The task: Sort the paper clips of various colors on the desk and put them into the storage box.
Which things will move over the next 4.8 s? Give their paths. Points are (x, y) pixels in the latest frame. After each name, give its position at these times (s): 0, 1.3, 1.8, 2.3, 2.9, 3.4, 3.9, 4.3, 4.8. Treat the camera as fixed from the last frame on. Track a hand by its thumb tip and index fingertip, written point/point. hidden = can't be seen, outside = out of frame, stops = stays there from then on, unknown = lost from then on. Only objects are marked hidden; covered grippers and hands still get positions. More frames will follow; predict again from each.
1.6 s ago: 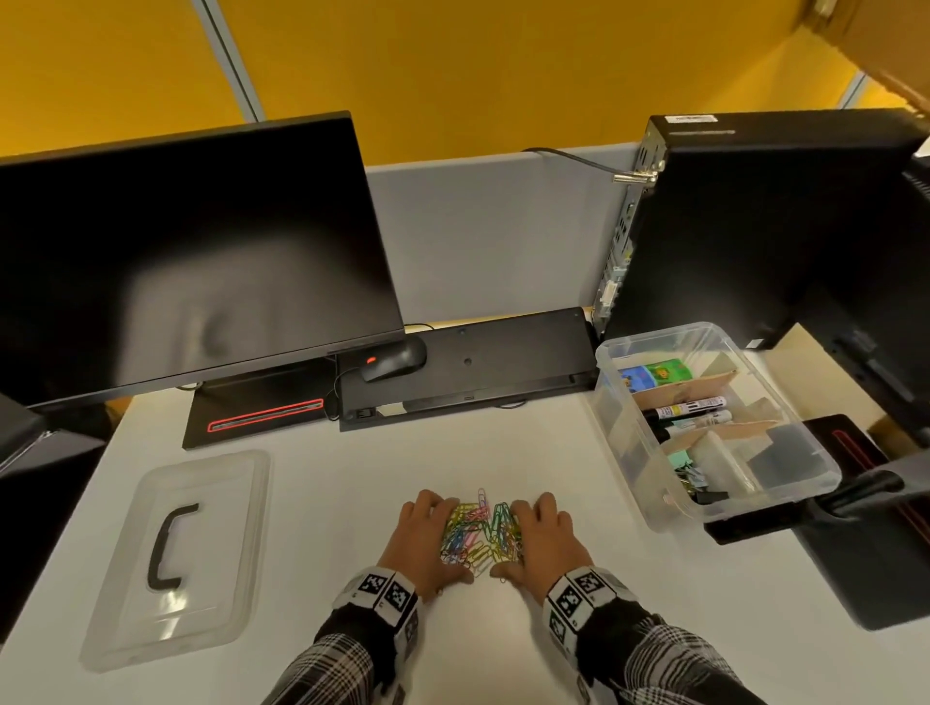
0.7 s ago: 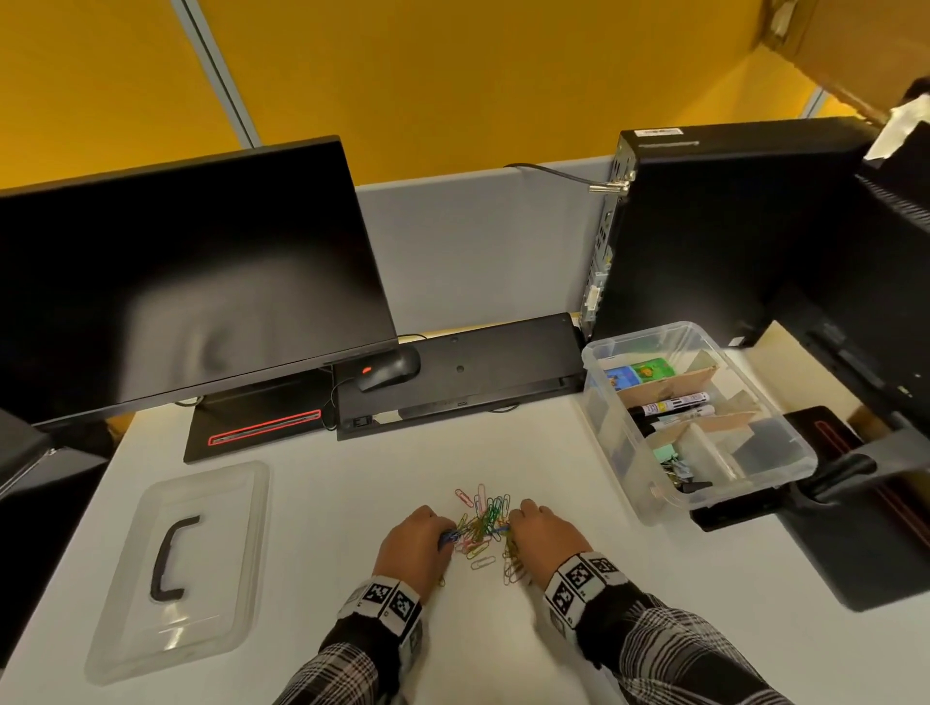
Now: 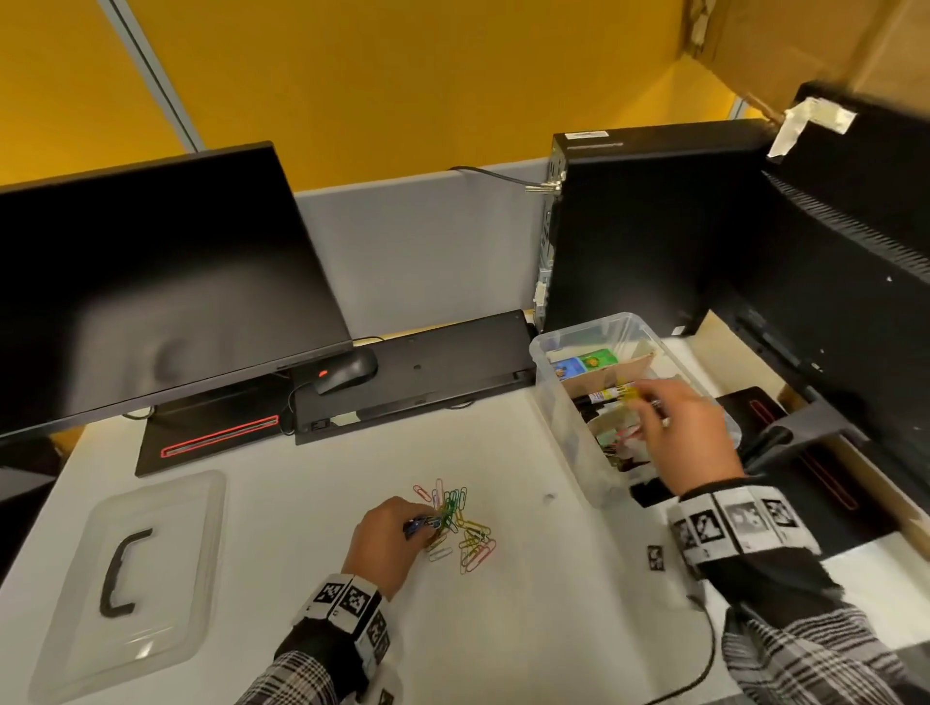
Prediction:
bunch of colored paper clips: (450, 526) (705, 391) (477, 491) (477, 491) (436, 511) (438, 509) (438, 523) (451, 529) (454, 530)
left hand: (433, 520)/(440, 506) (700, 403)/(696, 392) (696, 402)/(682, 403) (434, 466)/(451, 431) (408, 588)/(414, 498) (442, 542)/(461, 476) (428, 539)/(427, 535) (418, 580)/(435, 555) (422, 564)/(434, 545)
right hand: (636, 398)/(629, 381) (725, 432)/(722, 408) (722, 434)/(724, 406) (542, 500)/(517, 452) (471, 560)/(474, 494) (457, 550)/(459, 507) (483, 518)/(474, 509) (484, 514)/(487, 514) (489, 481)/(491, 496)

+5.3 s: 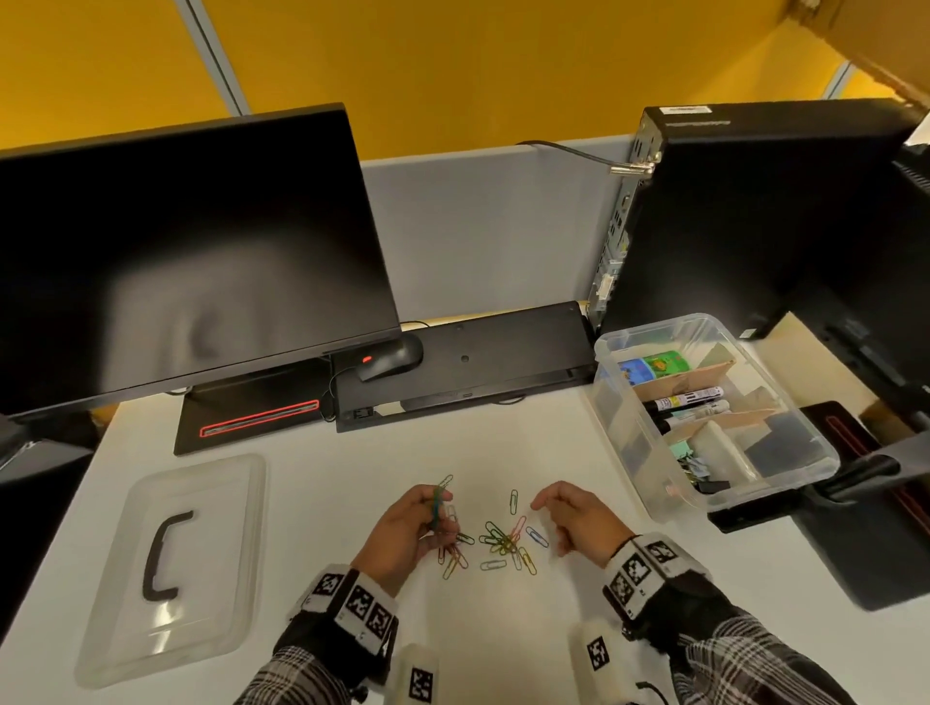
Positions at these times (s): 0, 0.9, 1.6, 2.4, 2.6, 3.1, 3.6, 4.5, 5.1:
bunch of colored paper clips: (497, 541) (486, 542) (501, 540) (493, 530) (493, 530) (493, 530) (493, 530) (495, 521) (549, 528)
left hand: (432, 510)/(451, 503) (455, 560)/(463, 516) (461, 526)/(464, 514) (434, 509)/(434, 532) (465, 553)/(461, 552) (466, 559)/(457, 554) (423, 498)/(425, 516) (501, 537)/(492, 538) (700, 458)/(694, 435)
right hand: (553, 502)/(535, 510) (532, 507)/(540, 518) (547, 477)/(555, 518) (563, 595)/(575, 606) (579, 559)/(584, 567) (545, 542)/(562, 538) (539, 544)/(540, 525) (720, 405)/(709, 407) (816, 435)/(805, 412)

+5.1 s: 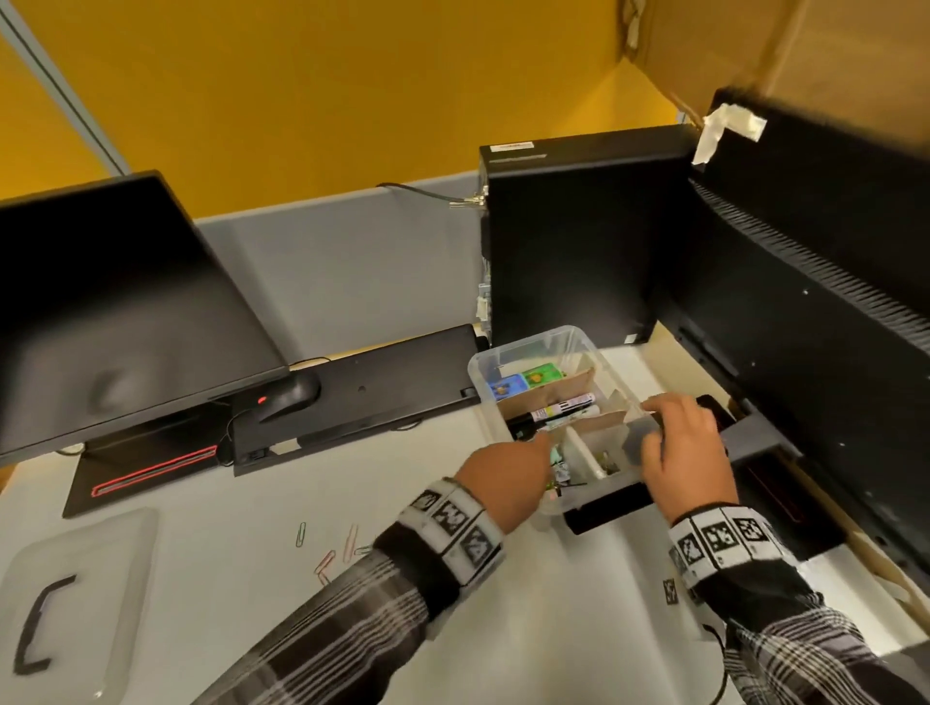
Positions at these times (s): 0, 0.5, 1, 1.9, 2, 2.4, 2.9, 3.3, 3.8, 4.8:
bunch of colored paper clips: (334, 554) (334, 554) (334, 554) (316, 560) (316, 560) (334, 554) (354, 563) (356, 560) (378, 574) (347, 546)
left hand: (542, 464)/(541, 442) (634, 433)/(625, 426) (346, 529)/(371, 514) (313, 580)/(323, 563) (317, 585)/(326, 544) (336, 568)/(334, 557) (327, 568)/(333, 556) (323, 562)/(328, 551) (370, 555)/(367, 565) (256, 539)/(263, 549)
right hand: (651, 430)/(643, 410) (644, 444)/(650, 408) (443, 494)/(440, 448) (396, 587)/(385, 579) (393, 566)/(387, 563) (398, 559)/(391, 555) (409, 547)/(398, 542) (402, 577)/(410, 554) (418, 549)/(413, 545) (395, 553)/(389, 567)

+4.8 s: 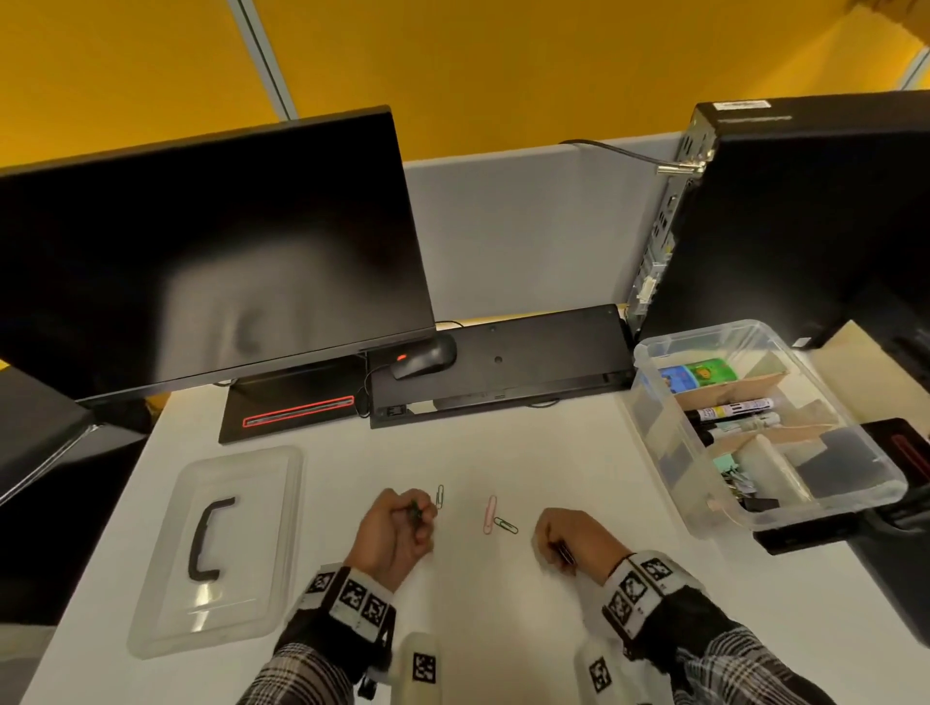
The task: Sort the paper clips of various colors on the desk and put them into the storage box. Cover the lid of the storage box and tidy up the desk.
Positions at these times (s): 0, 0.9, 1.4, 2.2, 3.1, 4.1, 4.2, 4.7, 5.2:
clear plastic lid with black handle: (218, 548) (218, 548) (218, 548) (218, 548) (218, 548) (238, 544) (236, 544) (239, 517) (475, 435)
bunch of colored paper clips: (497, 519) (512, 516) (531, 502) (536, 501) hidden hidden hidden hidden hidden
left hand: (413, 497)/(423, 508) (431, 489)/(429, 498) (431, 467)/(439, 489) (535, 505)/(530, 508) (821, 463)/(810, 442) (222, 538)/(190, 512) (202, 544)/(155, 525) (196, 520)/(158, 515) (411, 395)/(400, 381)
right hand: (545, 535)/(545, 548) (515, 518)/(522, 525) (521, 483)/(536, 506) (806, 411)/(794, 437) (860, 460)/(860, 424) (375, 527)/(364, 487) (338, 549)/(335, 499) (277, 553)/(298, 479) (554, 461)/(558, 425)

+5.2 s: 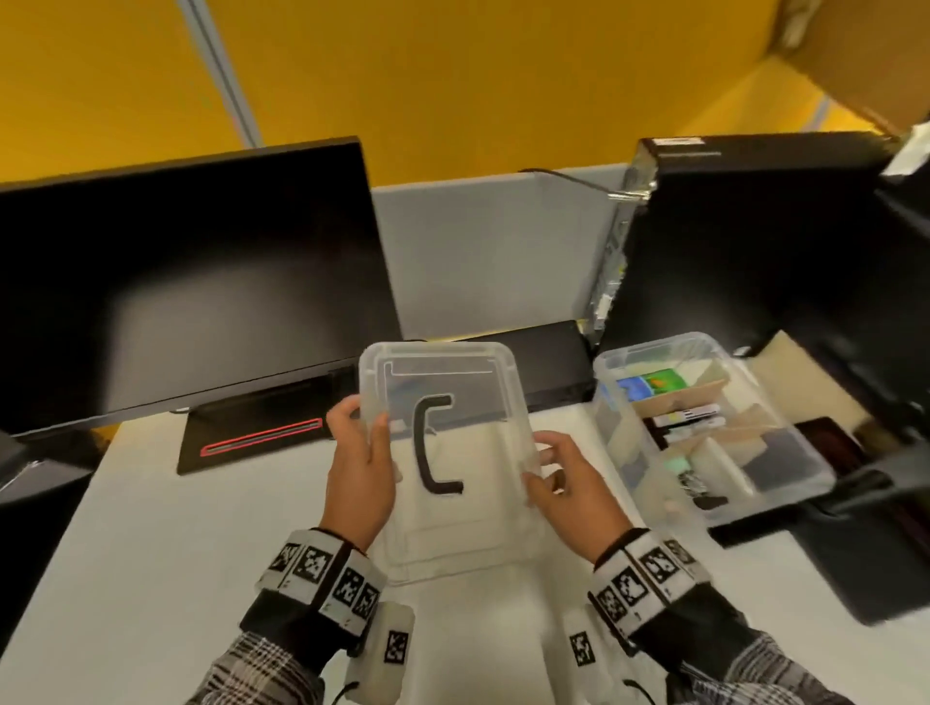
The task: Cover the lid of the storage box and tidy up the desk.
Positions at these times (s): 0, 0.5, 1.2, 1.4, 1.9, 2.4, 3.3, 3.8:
clear plastic lid with black handle: (448, 451) (697, 414) (657, 463) (603, 503) (524, 424) stops
clear storage box with dividers: (706, 435) (706, 435) (640, 483) (586, 522) (517, 451) stops
left hand: (383, 414)/(372, 400) (643, 399)/(613, 385) (603, 400)/(549, 370) (550, 432)/(524, 435) (449, 429)/(414, 444) (484, 432)/(456, 426) (479, 431)/(434, 411) (476, 432)/(430, 412)
right hand: (525, 473)/(527, 437) (790, 427)/(789, 391) (736, 444)/(716, 407) (681, 450)/(643, 420) (582, 430)/(608, 383) (584, 429)/(604, 384) (561, 433)/(608, 357) (561, 429)/(583, 369)

